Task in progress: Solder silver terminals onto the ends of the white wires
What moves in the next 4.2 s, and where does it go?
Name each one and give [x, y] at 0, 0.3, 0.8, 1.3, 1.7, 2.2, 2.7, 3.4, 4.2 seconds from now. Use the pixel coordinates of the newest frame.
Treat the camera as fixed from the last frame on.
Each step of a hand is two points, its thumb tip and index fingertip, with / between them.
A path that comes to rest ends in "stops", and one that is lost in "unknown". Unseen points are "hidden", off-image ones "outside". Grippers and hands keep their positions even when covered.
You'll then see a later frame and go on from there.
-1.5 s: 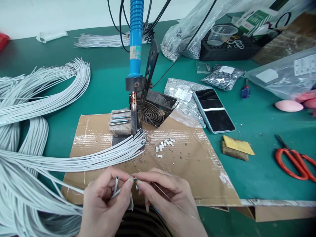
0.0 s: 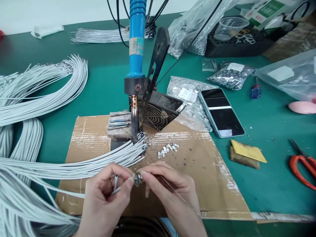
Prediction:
thin solder wire: [174, 191] [173, 188] [171, 188] [156, 166] [161, 173] [161, 168] stops
white wire: [115, 192] [115, 187] [115, 187] [115, 176] [114, 168] [114, 163] [114, 161] [114, 155] [114, 155]
white wire: [116, 182] [115, 179] [116, 179] [115, 167] [114, 159] [114, 154] [115, 152] [115, 146] [115, 147]
silver terminal: [140, 178] [139, 175] [139, 177] [137, 165] [135, 155] [135, 150] [136, 148] [136, 143] [136, 144]
left hand: [137, 179]/[132, 184] [137, 178]/[132, 183] [136, 178]/[133, 185] [133, 166]/[131, 174] [132, 158]/[129, 163] [132, 153]/[130, 158] [131, 151]/[131, 156] [130, 145]/[132, 149] [131, 144]/[132, 148]
right hand: [141, 174]/[137, 176] [140, 171]/[136, 168] [139, 173]/[135, 171] [164, 162]/[158, 167] [151, 161]/[152, 174] [148, 158]/[152, 171] [148, 155]/[151, 166] [148, 150]/[150, 162] [149, 149]/[151, 161]

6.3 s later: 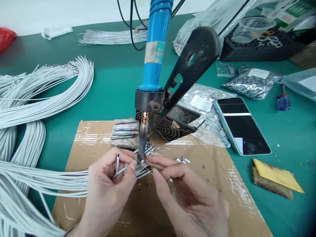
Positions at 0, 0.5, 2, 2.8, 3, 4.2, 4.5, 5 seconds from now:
thin solder wire: [174, 196] [174, 196] [175, 196] [175, 197] [175, 197] [175, 200] [175, 202] [214, 197]
white wire: [116, 174] [116, 175] [116, 174] [116, 174] [116, 175] [116, 176] [117, 177] [121, 202]
white wire: [117, 163] [117, 163] [118, 163] [117, 163] [117, 164] [117, 165] [118, 166] [124, 192]
silver terminal: [142, 161] [142, 161] [142, 162] [142, 162] [142, 162] [142, 164] [142, 165] [149, 191]
left hand: [137, 161]/[138, 169] [136, 161]/[138, 169] [136, 162]/[137, 170] [135, 162]/[136, 171] [136, 161]/[137, 170] [135, 163]/[136, 172] [136, 165]/[137, 174] [139, 188]/[141, 199]
right hand: [152, 169]/[157, 188] [155, 169]/[156, 185] [154, 168]/[156, 184] [153, 169]/[155, 183] [153, 169]/[154, 183] [152, 171]/[154, 186] [152, 172]/[154, 187] [230, 177]/[200, 178]

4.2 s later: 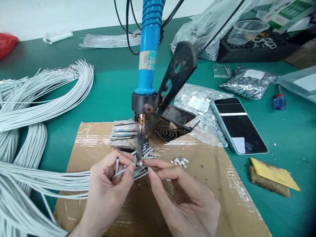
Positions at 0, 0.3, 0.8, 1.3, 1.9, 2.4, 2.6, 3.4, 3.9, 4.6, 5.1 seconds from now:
thin solder wire: [172, 197] [172, 199] [211, 195] [193, 218] [190, 229] [176, 201] [176, 200] [177, 200] [177, 202] [216, 194] hidden
white wire: [116, 176] [116, 177] [121, 201] [123, 229] [118, 205] [119, 180] [119, 178] [119, 177] [118, 178] [116, 198] outside
white wire: [117, 165] [118, 166] [124, 191] [128, 223] [122, 196] [122, 174] [122, 172] [122, 172] [122, 171] [119, 184] outside
silver terminal: [140, 163] [141, 164] [148, 190] [155, 218] [142, 185] [141, 163] [141, 162] [142, 162] [142, 162] [139, 183] outside
left hand: [134, 163]/[135, 172] [135, 165]/[136, 173] [138, 187]/[140, 198] [138, 220]/[146, 231] [131, 189]/[135, 195] [130, 169]/[134, 173] [131, 167]/[134, 172] [132, 167]/[135, 173] [132, 166]/[135, 173] [135, 179]/[132, 187] outside
right hand: [151, 170]/[152, 184] [151, 171]/[152, 185] [226, 175]/[198, 177] [170, 180]/[165, 177] [173, 194]/[172, 212] [155, 174]/[158, 188] [157, 172]/[161, 188] [156, 173]/[161, 189] [158, 173]/[162, 190] [225, 184]/[199, 181] [222, 169]/[192, 168]

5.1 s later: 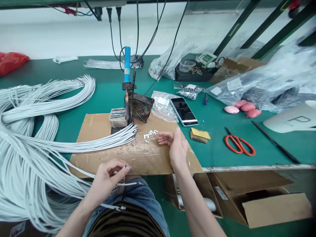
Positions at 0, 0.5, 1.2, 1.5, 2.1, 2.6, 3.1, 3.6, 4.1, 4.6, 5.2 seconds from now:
thin solder wire: hidden hidden hidden [136, 152] [140, 149] [145, 151] [145, 150] [144, 153] [143, 151] stops
white wire: [120, 184] [111, 185] hidden hidden hidden hidden hidden hidden hidden hidden hidden
white wire: [118, 172] [113, 161] [112, 156] [112, 153] [117, 150] [117, 152] [122, 152] [124, 155] [118, 149] [117, 150] [117, 152]
silver terminal: [138, 182] [130, 182] hidden hidden hidden hidden hidden hidden hidden hidden hidden
left hand: [132, 168]/[131, 172] [123, 156]/[123, 158] [118, 149]/[121, 156] [119, 146]/[118, 155] [125, 145]/[121, 153] [126, 150]/[125, 156] [123, 153]/[127, 152] [124, 157]/[128, 156] [125, 142]/[123, 153] [127, 142]/[121, 153] [130, 143]/[124, 153]
right hand: [171, 126]/[160, 132] [166, 127]/[164, 126] [165, 133]/[160, 139] [123, 148]/[119, 145] [126, 145]/[121, 141] [130, 150]/[125, 147] [136, 142]/[132, 148] [129, 144]/[136, 160] [129, 148]/[125, 144] [126, 148]/[123, 147] [129, 148]/[127, 153]

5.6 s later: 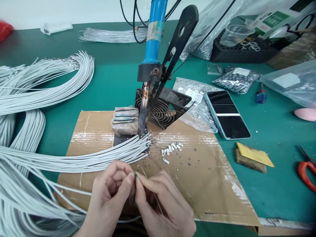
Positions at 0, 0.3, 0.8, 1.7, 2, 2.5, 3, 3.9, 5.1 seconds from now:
thin solder wire: [158, 202] [168, 190] [206, 178] [173, 180] [172, 182] [169, 189] [177, 182] [177, 184] [167, 175]
white wire: [119, 185] [122, 188] [117, 180] [121, 177] [123, 178] [123, 179] [122, 179] [124, 176] [122, 160]
silver terminal: [166, 161] [166, 161] [166, 161] [143, 175] [143, 175] [146, 170] [149, 166] [146, 168] [142, 149]
left hand: [138, 170]/[133, 180] [146, 175]/[135, 183] [137, 171]/[129, 175] [140, 167]/[135, 174] [139, 171]/[135, 175] [146, 163]/[135, 176] [143, 169]/[135, 175] [143, 169]/[138, 175] [138, 152]/[135, 157]
right hand: [138, 180]/[132, 181] [147, 176]/[146, 190] [180, 159]/[177, 173] [142, 167]/[139, 166] [143, 168]/[139, 170] [146, 176]/[138, 172] [150, 163]/[149, 164] [148, 166]/[143, 160] [153, 159]/[156, 170]

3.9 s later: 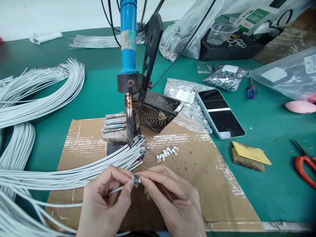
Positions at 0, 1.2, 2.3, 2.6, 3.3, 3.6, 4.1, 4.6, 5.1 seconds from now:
thin solder wire: [170, 197] [160, 187] [160, 183] [161, 179] [161, 175] stops
white wire: [116, 191] [113, 172] [113, 170] [113, 167] [111, 162] stops
silver terminal: [138, 180] [134, 159] [134, 155] [134, 152] [133, 148] stops
left hand: [135, 182]/[131, 188] [130, 162]/[127, 168] [127, 159]/[126, 165] [125, 155]/[126, 160] [123, 150]/[124, 155] stops
right hand: [141, 177]/[134, 172] [146, 169]/[149, 182] [145, 164]/[147, 177] [146, 160]/[149, 173] [144, 153]/[147, 169] [146, 154]/[148, 169] [145, 154]/[149, 168] [144, 154]/[147, 169] [143, 155]/[146, 168]

